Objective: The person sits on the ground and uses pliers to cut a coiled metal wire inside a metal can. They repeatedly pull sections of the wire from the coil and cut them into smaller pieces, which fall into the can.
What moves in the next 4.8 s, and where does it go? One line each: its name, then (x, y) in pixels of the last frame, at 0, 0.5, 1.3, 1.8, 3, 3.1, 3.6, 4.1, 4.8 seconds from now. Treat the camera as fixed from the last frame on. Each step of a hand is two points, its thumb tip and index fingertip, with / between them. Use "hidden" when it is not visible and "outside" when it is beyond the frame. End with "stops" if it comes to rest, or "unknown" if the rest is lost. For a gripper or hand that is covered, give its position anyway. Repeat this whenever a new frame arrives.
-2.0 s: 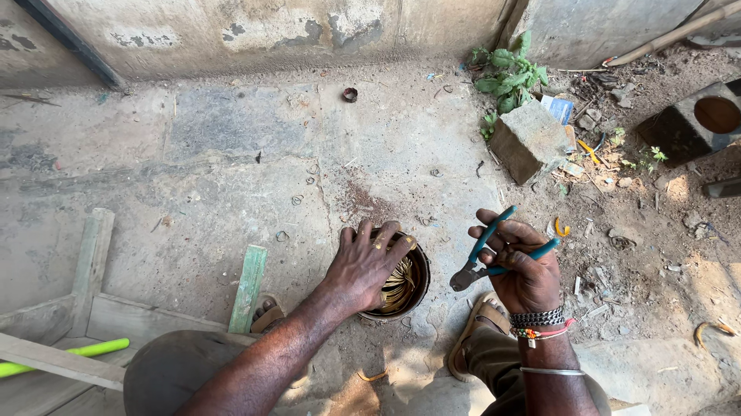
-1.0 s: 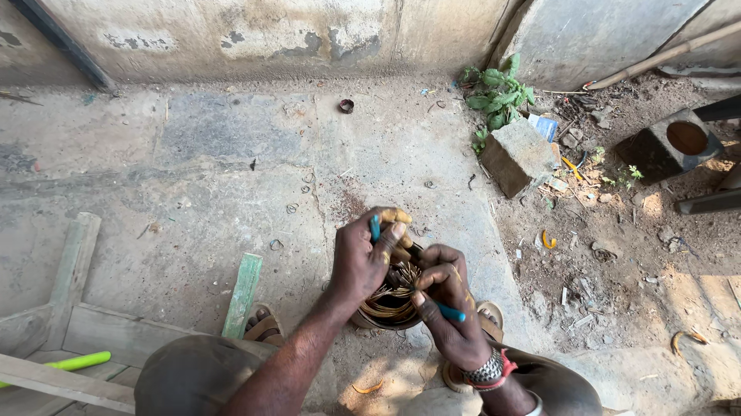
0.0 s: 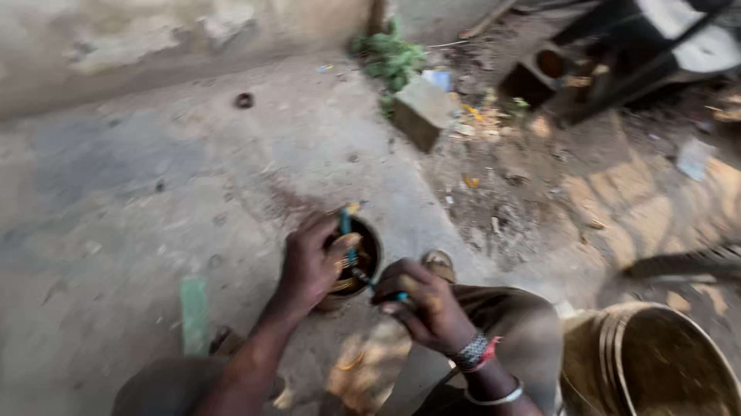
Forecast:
teal-handled cutting pliers: (358, 272) (290, 297) (291, 298) (295, 299) (273, 272) (276, 274) (329, 279) (346, 255) (341, 247)
round metal can with coiled wire: (345, 260) (345, 260) (345, 260) (345, 260) (345, 260) (345, 260) (325, 278) (326, 270) (326, 266)
left hand: (356, 240)/(345, 220) (282, 256)/(262, 239) (292, 264)/(279, 245) (290, 267)/(281, 244) (321, 319)/(262, 257) (314, 307)/(279, 268) (277, 319)/(254, 246) (268, 307)/(246, 274) (262, 305)/(235, 267)
right hand: (371, 306)/(368, 300) (327, 326)/(328, 315) (322, 324)/(324, 312) (319, 331)/(319, 316) (278, 300)/(276, 239) (281, 292)/(283, 248) (304, 272)/(273, 250) (289, 300)/(224, 260) (282, 281)/(228, 257)

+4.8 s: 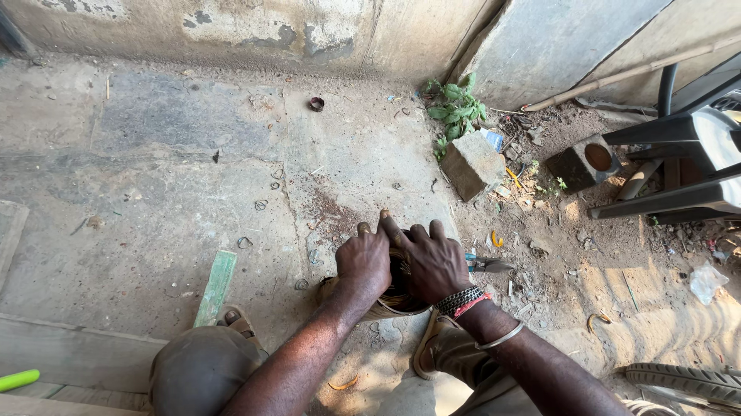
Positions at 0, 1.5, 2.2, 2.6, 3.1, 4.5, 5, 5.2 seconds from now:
teal-handled cutting pliers: (480, 265) (474, 275) (476, 275) (477, 277) (475, 282) (476, 261) (471, 257) (470, 258)
left hand: (370, 269)/(369, 226) (369, 261)/(383, 208) (380, 276)/(392, 211) (393, 280)/(399, 201) (387, 260)/(398, 201) (395, 297)/(424, 226) (398, 292)/(425, 229) (397, 285)/(425, 227)
right hand: (408, 260)/(387, 214) (413, 258)/(411, 220) (409, 266)/(408, 217) (409, 264)/(409, 218) (409, 266)/(415, 230) (446, 229)/(453, 219) stops

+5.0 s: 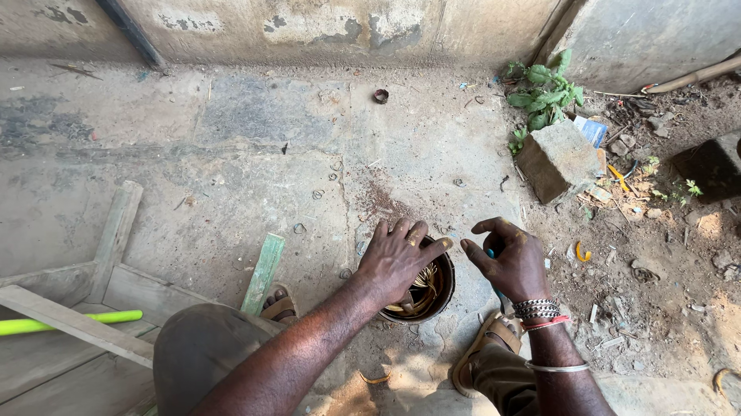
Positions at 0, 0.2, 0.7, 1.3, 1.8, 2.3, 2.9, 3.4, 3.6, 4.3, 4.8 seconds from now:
teal-handled cutting pliers: (496, 277) (495, 279) (496, 277) (499, 275) (462, 297) (445, 283) (421, 302) (417, 300) (417, 298) (421, 277) (483, 271)
left hand: (409, 302)/(447, 239) (409, 295)/(447, 236) (410, 298)/(446, 235) (409, 292)/(446, 240) (460, 300)/(475, 273) (441, 264)/(441, 254) (430, 247)/(427, 234) (431, 248)/(425, 237) (431, 248)/(426, 236) (451, 337)/(417, 238) (469, 299)/(447, 238)
right hand: (465, 245)/(478, 234) (464, 246)/(477, 235) (465, 243)/(478, 233) (470, 239)/(480, 224) (462, 307)/(514, 277) (447, 305)/(450, 283) (452, 347)/(446, 336) (445, 339)/(432, 316) (440, 335)/(432, 315) (399, 309)/(441, 227) (458, 262)/(474, 238)

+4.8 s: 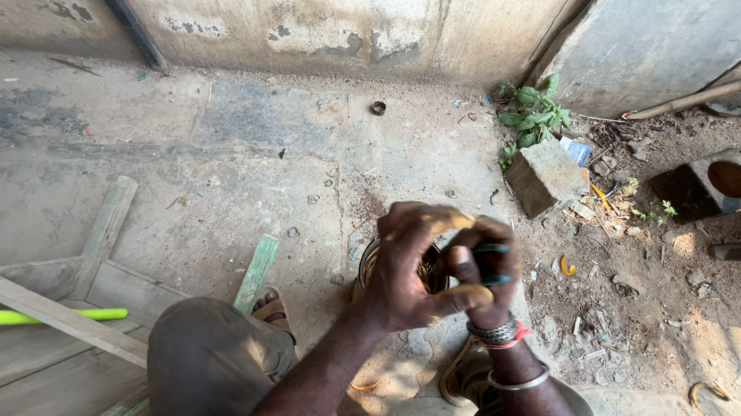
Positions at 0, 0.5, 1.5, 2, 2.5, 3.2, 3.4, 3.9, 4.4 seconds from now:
teal-handled cutting pliers: (480, 263) (458, 269) stops
left hand: (469, 286)/(449, 228) (378, 276)/(425, 222) (407, 286)/(437, 231) (393, 268)/(427, 231) (400, 255)/(437, 226) (407, 247)/(429, 232) (406, 268)/(432, 234) (381, 257)/(413, 208) (387, 283)/(411, 230)
right hand: (457, 255)/(473, 233) (430, 292)/(443, 231) (432, 281)/(436, 244) (431, 282)/(434, 245) (436, 286)/(438, 249) (436, 287)/(436, 249) (436, 285)/(436, 248) (435, 288)/(434, 245) (434, 291)/(435, 250)

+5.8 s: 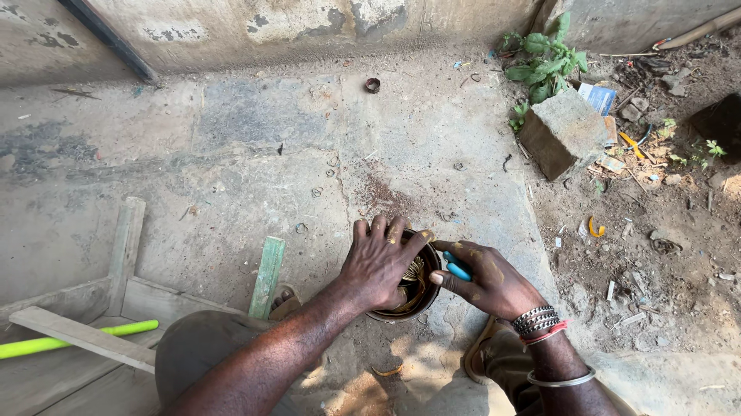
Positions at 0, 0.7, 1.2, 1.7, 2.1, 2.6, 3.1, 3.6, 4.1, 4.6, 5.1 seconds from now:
teal-handled cutting pliers: (457, 268) (487, 268) (450, 285) (412, 271) (403, 268) (391, 270) (389, 268) (390, 261) (384, 283) (426, 294) (500, 297)
left hand: (397, 301)/(424, 231) (369, 294)/(378, 297) (366, 285)/(379, 290) (374, 295)/(380, 283) (377, 296)/(383, 278) (375, 296)/(383, 273) (379, 296)/(388, 260) (379, 293)/(392, 249) (384, 295)/(396, 245) (374, 294)/(397, 255) (362, 280)/(405, 227)
right hand: (428, 277)/(429, 241) (529, 243)/(550, 220) (465, 282)/(470, 248) (417, 286)/(401, 268) (405, 286)/(396, 252) (397, 293)/(392, 257) (388, 291)/(390, 250) (400, 289)/(392, 243) (400, 310)/(423, 223) (457, 254)/(444, 266) (524, 249)/(536, 256)

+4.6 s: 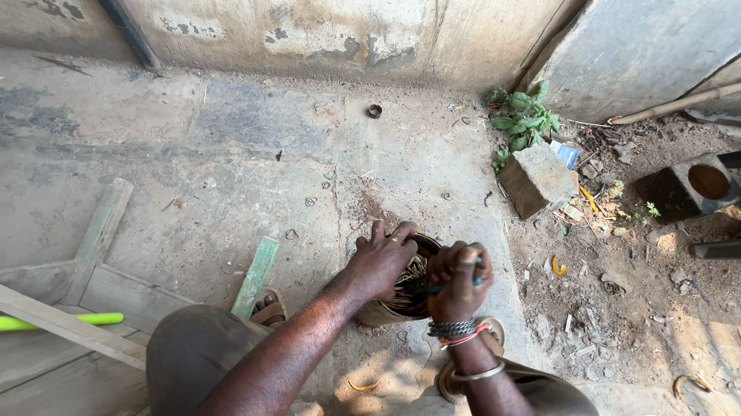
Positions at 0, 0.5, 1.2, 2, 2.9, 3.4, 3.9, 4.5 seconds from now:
teal-handled cutting pliers: (442, 287) (507, 293) (502, 294) (466, 273) (423, 262) (449, 284) (479, 313) (457, 255)
left hand: (379, 291)/(404, 256) (370, 276)/(416, 231) (385, 272)/(401, 256) (375, 281)/(387, 275) (380, 285)/(383, 273) (377, 265)/(389, 219) (377, 264)/(369, 212) (385, 275)/(394, 245)
right hand: (476, 252)/(458, 264) (532, 252)/(540, 260) (533, 257)/(537, 259) (482, 281)/(489, 221) (448, 243)/(433, 236) (413, 291)/(423, 234) (422, 263)/(430, 233) (429, 259)/(456, 241)

